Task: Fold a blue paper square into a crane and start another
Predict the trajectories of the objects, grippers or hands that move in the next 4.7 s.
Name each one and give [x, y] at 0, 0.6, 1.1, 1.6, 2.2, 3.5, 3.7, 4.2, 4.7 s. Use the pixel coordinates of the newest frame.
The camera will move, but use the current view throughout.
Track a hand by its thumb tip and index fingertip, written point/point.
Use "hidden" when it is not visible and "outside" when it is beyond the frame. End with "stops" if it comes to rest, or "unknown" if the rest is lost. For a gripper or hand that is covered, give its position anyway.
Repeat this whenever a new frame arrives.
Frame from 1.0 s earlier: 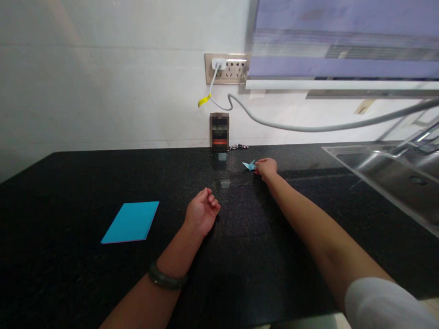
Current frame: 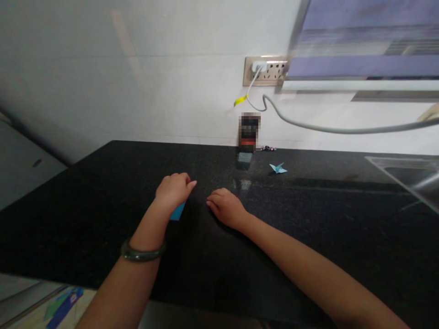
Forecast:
blue paper sheet: [178, 212] [169, 196] [177, 195] [254, 193] [255, 207] [255, 205] [257, 205] stops
left hand: [196, 182]/[191, 184] [178, 204]/[177, 208] [183, 201]/[180, 208] [252, 186]/[244, 175] [248, 200]/[246, 192] [248, 209]/[247, 203] stops
right hand: [209, 203]/[207, 202] [251, 190]/[250, 189] [249, 189]/[249, 188] [263, 197]/[260, 197] [263, 198]/[264, 198] [262, 204]/[265, 207] [264, 203]/[268, 185] [267, 201]/[270, 205] [267, 201]/[271, 205]

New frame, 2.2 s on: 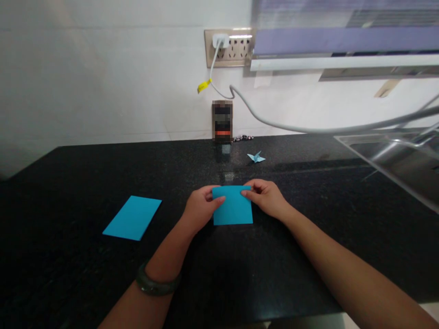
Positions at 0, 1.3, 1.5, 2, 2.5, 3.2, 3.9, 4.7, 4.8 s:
left hand: [225, 198]/[223, 188] [227, 206]/[226, 200] [227, 205]/[228, 200] [226, 205]/[228, 201] [227, 204]/[228, 201] [227, 205]/[228, 203] [226, 208]/[226, 205] [233, 208]/[229, 198] [235, 213]/[230, 198]
right hand: [241, 193]/[242, 192] [241, 199]/[245, 201] [243, 197]/[247, 177] [245, 196]/[249, 198] [245, 196]/[250, 199] [245, 195]/[251, 199] [244, 197]/[249, 203] stops

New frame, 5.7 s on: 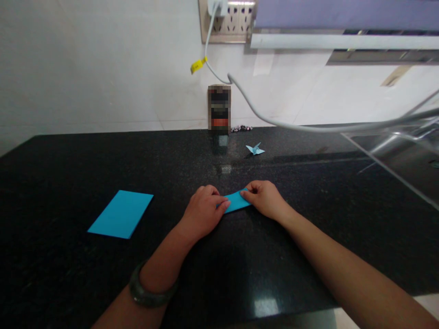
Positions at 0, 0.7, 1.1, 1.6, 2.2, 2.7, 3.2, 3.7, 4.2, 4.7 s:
blue paper sheet: [235, 202] [235, 200] [235, 202] [235, 201] [235, 202] [235, 201] [233, 201] [232, 203] [236, 210] [241, 220]
left hand: [229, 204]/[228, 201] [226, 204]/[227, 200] [224, 204]/[227, 200] [224, 204]/[227, 199] [224, 205]/[226, 200] [234, 207]/[222, 198] [222, 210]/[220, 196] [228, 215]/[226, 191] [225, 210]/[221, 202] [228, 210]/[224, 205]
right hand: [243, 192]/[246, 198] [240, 220]/[230, 209] [240, 221]/[232, 209] [249, 231]/[234, 209] [262, 208]/[252, 195] [257, 216]/[243, 201] [255, 217]/[242, 201] [239, 203]/[237, 187] [240, 214]/[238, 200] [238, 215]/[237, 201]

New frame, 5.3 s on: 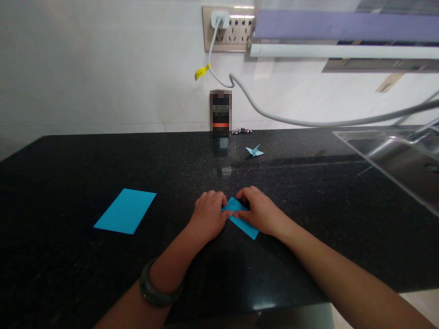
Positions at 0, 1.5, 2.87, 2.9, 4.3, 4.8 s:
blue paper sheet: [241, 218] [238, 210] [225, 199] [225, 199] [231, 204] [232, 195]
left hand: [229, 211]/[224, 207] [236, 194]/[233, 198] [220, 184]/[217, 187] [220, 184]/[217, 187] [226, 188]/[224, 193] [237, 194]/[236, 193]
right hand: [237, 213]/[236, 199] [236, 194]/[238, 203] [232, 204]/[238, 210] [232, 204]/[238, 210] [233, 201]/[239, 210] [237, 194]/[238, 203]

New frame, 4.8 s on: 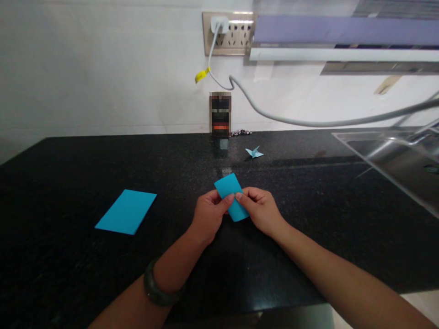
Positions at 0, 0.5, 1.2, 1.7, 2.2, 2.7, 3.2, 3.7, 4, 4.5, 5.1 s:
blue paper sheet: [232, 196] [233, 197] [231, 200] [233, 199] [234, 197] [241, 199] [256, 185] [239, 202] [230, 196] [236, 196] [240, 197]
left hand: [237, 195]/[236, 194] [231, 191]/[229, 199] [225, 188]/[219, 194] [211, 178]/[217, 178] [228, 187]/[229, 199] [242, 201]/[237, 212] [236, 194]/[240, 202] [238, 196]/[238, 195] [228, 189]/[225, 194] [233, 194]/[233, 190] [239, 197]/[238, 194]
right hand: [236, 195]/[238, 204] [236, 197]/[238, 206] [235, 199]/[242, 211] [236, 197]/[242, 208] [236, 195]/[241, 207] [241, 188]/[246, 197] [262, 174]/[267, 185] [242, 188]/[246, 199] [241, 202]/[231, 190] [237, 199]/[238, 202] [237, 196]/[238, 196]

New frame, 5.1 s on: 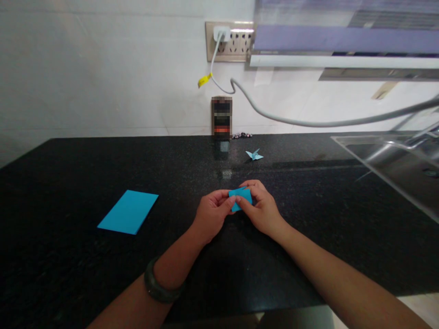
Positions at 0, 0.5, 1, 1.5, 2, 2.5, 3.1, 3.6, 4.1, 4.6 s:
blue paper sheet: [240, 198] [240, 199] [238, 199] [237, 197] [240, 209] [238, 201] [235, 196] [233, 193] [231, 192] [234, 195]
left hand: [239, 198]/[238, 195] [238, 197]/[237, 197] [233, 195]/[234, 198] [229, 194]/[231, 196] [237, 202]/[237, 205] [233, 197]/[232, 201] [226, 192]/[227, 196] [226, 192]/[227, 195] [223, 190]/[223, 193] [227, 192]/[226, 196]
right hand: [238, 197]/[238, 198] [238, 197]/[237, 198] [238, 196]/[239, 198] [242, 190]/[244, 187] [241, 200]/[243, 203] [232, 205]/[238, 205] [234, 199]/[241, 203] [231, 202]/[237, 208] [232, 201]/[237, 209] [238, 194]/[241, 203]

